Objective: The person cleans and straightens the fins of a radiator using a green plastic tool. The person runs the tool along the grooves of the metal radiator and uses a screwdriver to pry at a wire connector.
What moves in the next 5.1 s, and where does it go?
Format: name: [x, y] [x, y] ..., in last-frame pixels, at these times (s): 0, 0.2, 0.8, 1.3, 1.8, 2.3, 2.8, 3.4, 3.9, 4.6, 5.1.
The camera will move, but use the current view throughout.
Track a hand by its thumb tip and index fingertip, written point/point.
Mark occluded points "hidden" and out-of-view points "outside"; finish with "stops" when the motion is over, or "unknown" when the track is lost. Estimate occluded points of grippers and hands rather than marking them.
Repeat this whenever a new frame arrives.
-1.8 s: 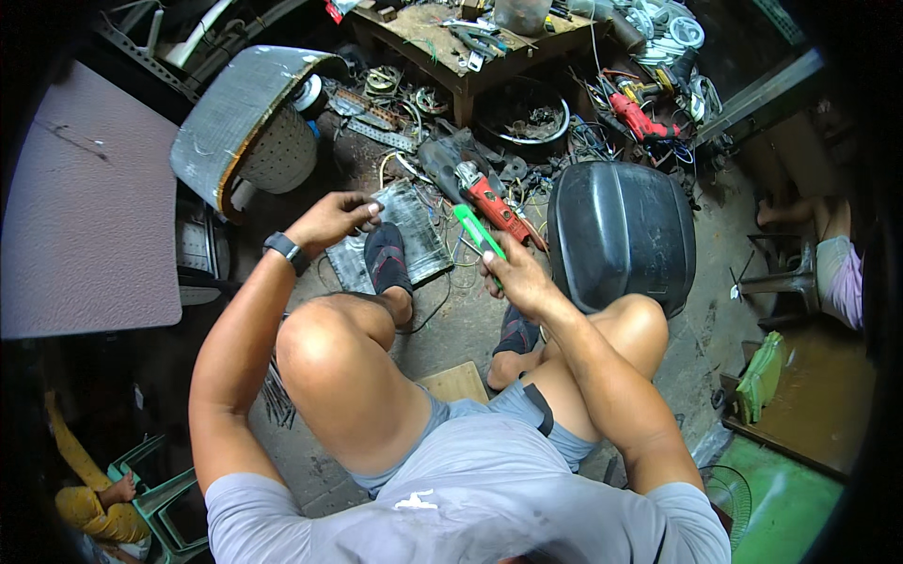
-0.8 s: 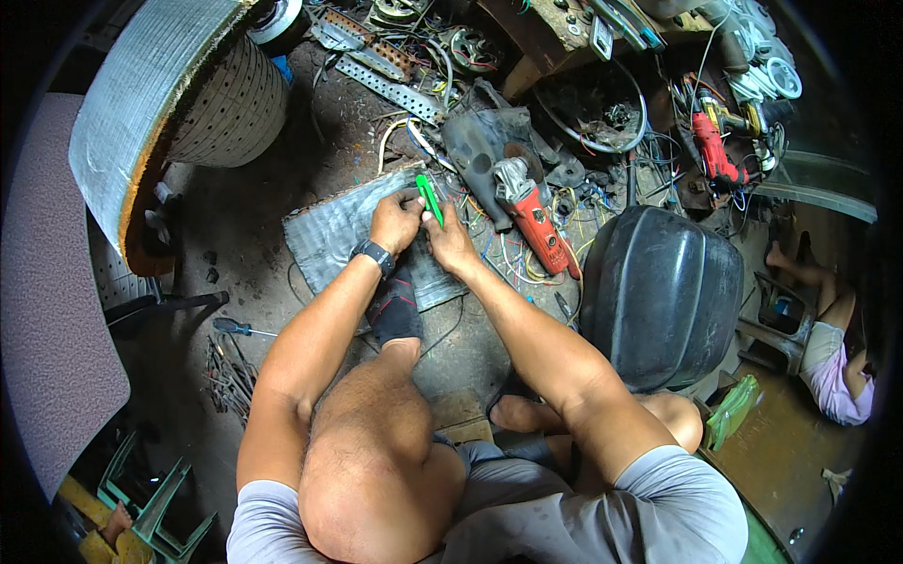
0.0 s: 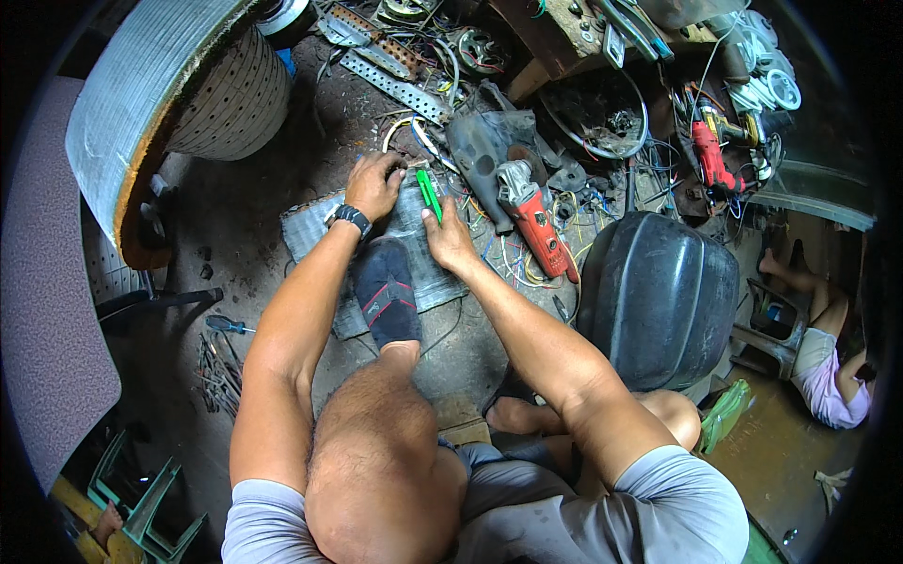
green utility knife: [430, 197] [426, 198] [424, 195] [419, 193] [419, 194] [419, 196] [417, 198] [416, 194] [409, 195] [417, 198] [418, 199]
left hand: [399, 172]/[401, 158] [397, 170]/[400, 157] [422, 201]/[414, 188] [425, 197]/[407, 188] [425, 199]/[410, 190] [425, 197]/[408, 188] [419, 195]/[405, 188] [419, 190]/[406, 195] [392, 185]/[373, 188] [412, 188]/[405, 193] [415, 187]/[407, 192]
right hand: [425, 212]/[439, 203] [423, 212]/[438, 200] [424, 211]/[432, 203] [421, 217]/[431, 202] [422, 216]/[432, 205] [421, 215]/[434, 206] [418, 216]/[430, 207] [418, 214]/[430, 203] [408, 215]/[419, 203] [413, 222]/[425, 204] [408, 223]/[425, 206]

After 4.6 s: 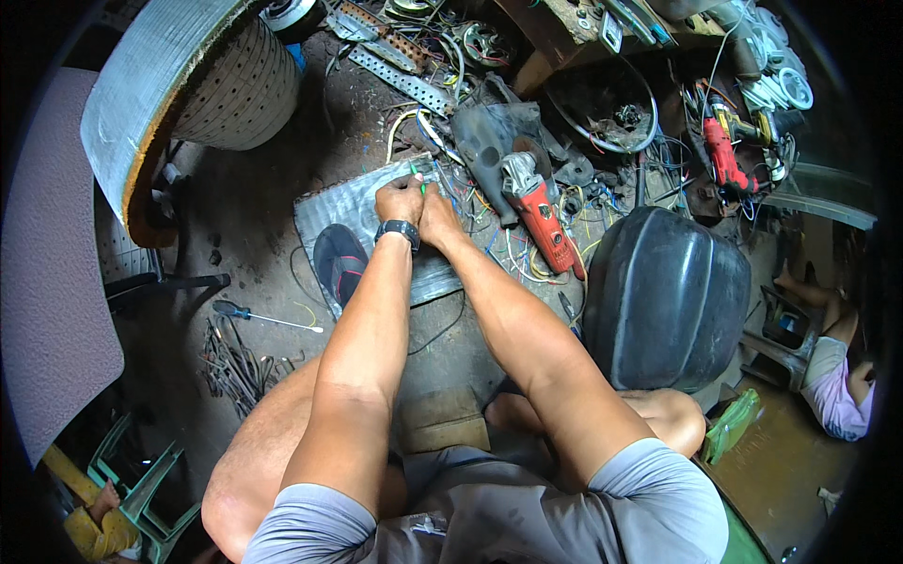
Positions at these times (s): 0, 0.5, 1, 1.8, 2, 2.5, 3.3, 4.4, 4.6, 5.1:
green utility knife: [422, 188] [423, 188] [419, 191] [424, 195] [424, 198] [425, 203] [431, 215] [435, 229] [436, 231] [438, 239]
left hand: [417, 177]/[411, 183] [420, 177]/[412, 181] [417, 182]/[408, 188] [424, 187]/[413, 189] [425, 191]/[415, 193] [425, 194]/[415, 197] unknown
right hand: [417, 211]/[431, 193] [412, 212]/[430, 195] [407, 218]/[428, 200] [411, 222]/[432, 204] [412, 227]/[433, 208] [417, 233]/[434, 214] [421, 246]/[440, 226] [422, 260]/[442, 243] [423, 261]/[442, 243] [428, 270]/[447, 252]

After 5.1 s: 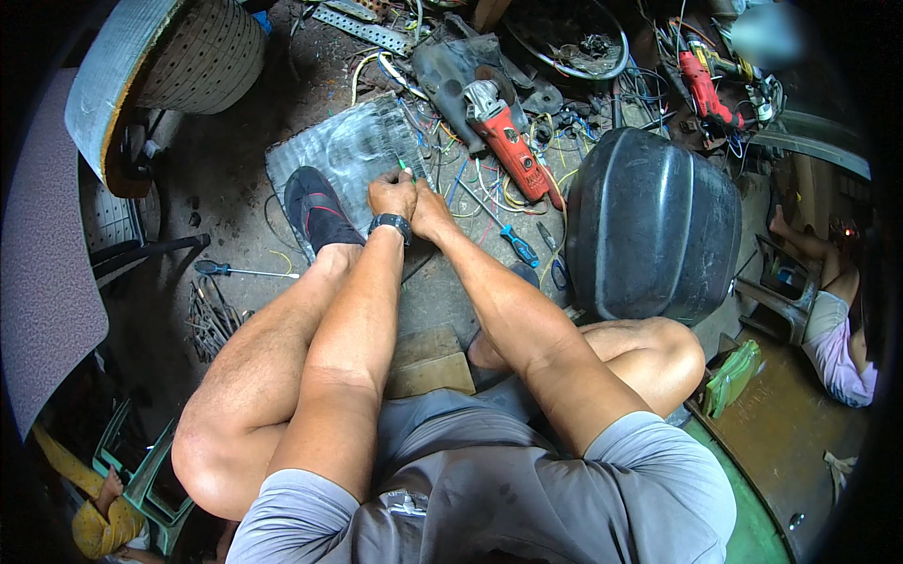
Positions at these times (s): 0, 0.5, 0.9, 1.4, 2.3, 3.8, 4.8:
green utility knife: [408, 176] [411, 181] [413, 189] [413, 194] [421, 208] [430, 232] [446, 248]
left hand: [408, 169]/[400, 172] [410, 175]/[403, 179] [411, 183]/[403, 186] [412, 189]/[405, 192] [420, 203]/[411, 206] [429, 226]/[422, 226] [448, 248]/[439, 244]
right hand: [399, 207]/[419, 189] [399, 211]/[421, 194] [401, 219]/[423, 201] [404, 225]/[425, 207] [417, 238]/[429, 222] [429, 260]/[439, 243] [440, 281]/[452, 262]

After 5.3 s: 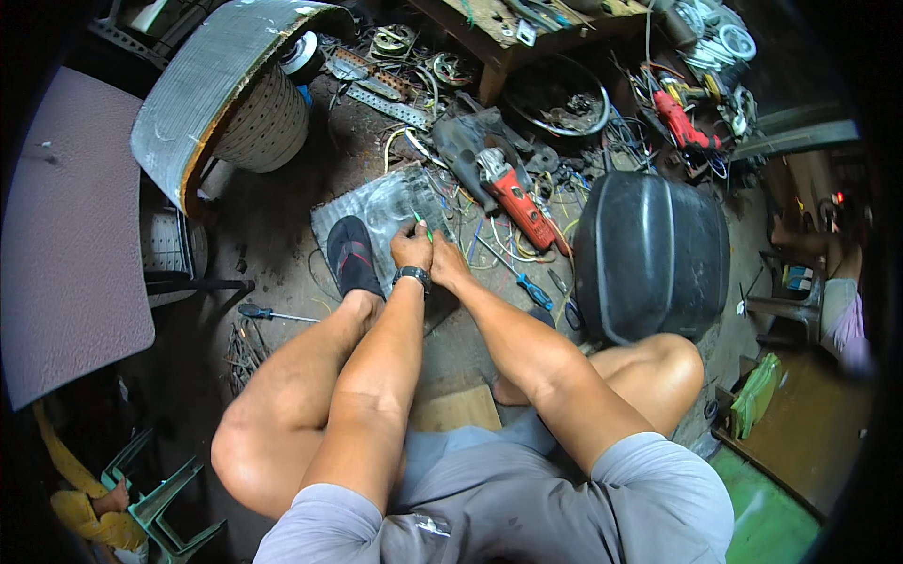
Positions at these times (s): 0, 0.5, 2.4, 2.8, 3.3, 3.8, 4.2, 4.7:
green utility knife: [425, 228] [409, 194] [408, 196] [412, 196] [414, 200] [414, 205] [414, 209] [417, 214]
left hand: [422, 221]/[416, 224] [406, 184]/[401, 188] [406, 190]/[403, 197] [410, 193]/[407, 200] [411, 198]/[407, 205] [412, 202]/[408, 208] [415, 206]/[409, 212] [416, 211]/[410, 216]
right hand: [421, 255]/[435, 241] [400, 216]/[417, 202] [403, 216]/[416, 210] [405, 221]/[418, 216] [408, 221]/[419, 219] [407, 227]/[421, 222] [410, 231]/[423, 228] [411, 237]/[425, 233]

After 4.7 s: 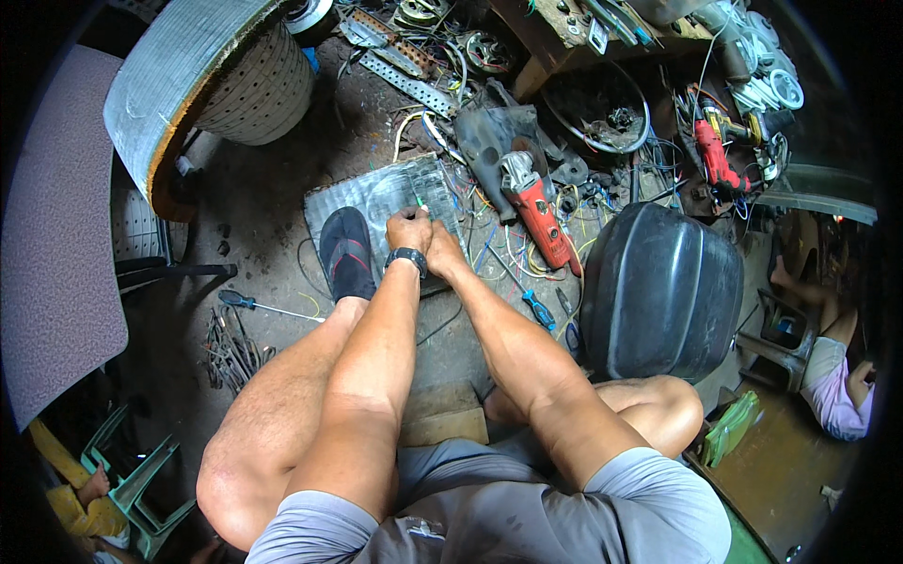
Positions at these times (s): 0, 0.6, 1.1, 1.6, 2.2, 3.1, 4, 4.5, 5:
green utility knife: [425, 210] [431, 219] [430, 227] [433, 233] [434, 238] [441, 251] [444, 265] [442, 270] [444, 281]
left hand: [425, 208]/[417, 211] [428, 213]/[422, 218] [427, 221]/[422, 224] [430, 226]/[423, 231] [433, 235]/[426, 238] [437, 247]/[431, 251] [444, 262]/[436, 264] [444, 266]/[436, 269] [447, 274]/[439, 277]
right hand: [416, 237]/[431, 231] [423, 242]/[437, 235] [426, 248]/[437, 243] [424, 258]/[438, 251] [426, 266]/[441, 258] [429, 278]/[443, 269] [435, 287]/[446, 281] [436, 297]/[450, 287] [436, 303]/[451, 290]

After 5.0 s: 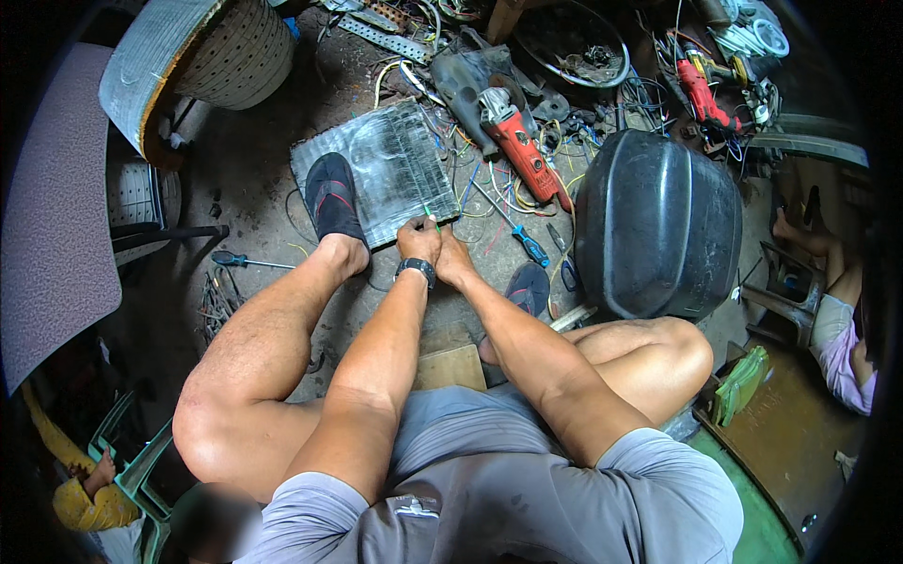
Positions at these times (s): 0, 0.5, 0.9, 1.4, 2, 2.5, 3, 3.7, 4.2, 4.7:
green utility knife: [433, 223] [440, 227] [442, 235] [448, 239] [468, 264] [443, 236] [418, 191] [393, 134] stops
left hand: [435, 215]/[428, 220] [438, 222]/[431, 227] [442, 231]/[435, 235] [446, 234]/[440, 238] [464, 258]/[456, 260] [441, 230]/[431, 227] [416, 182]/[410, 186] [388, 127]/[383, 134] stops
right hand: [426, 245]/[441, 233] [432, 252]/[445, 242] [438, 261]/[451, 250] [443, 265]/[455, 255] [457, 291]/[467, 278] [438, 261]/[448, 250] [410, 216]/[427, 203] [381, 157]/[400, 147] stops

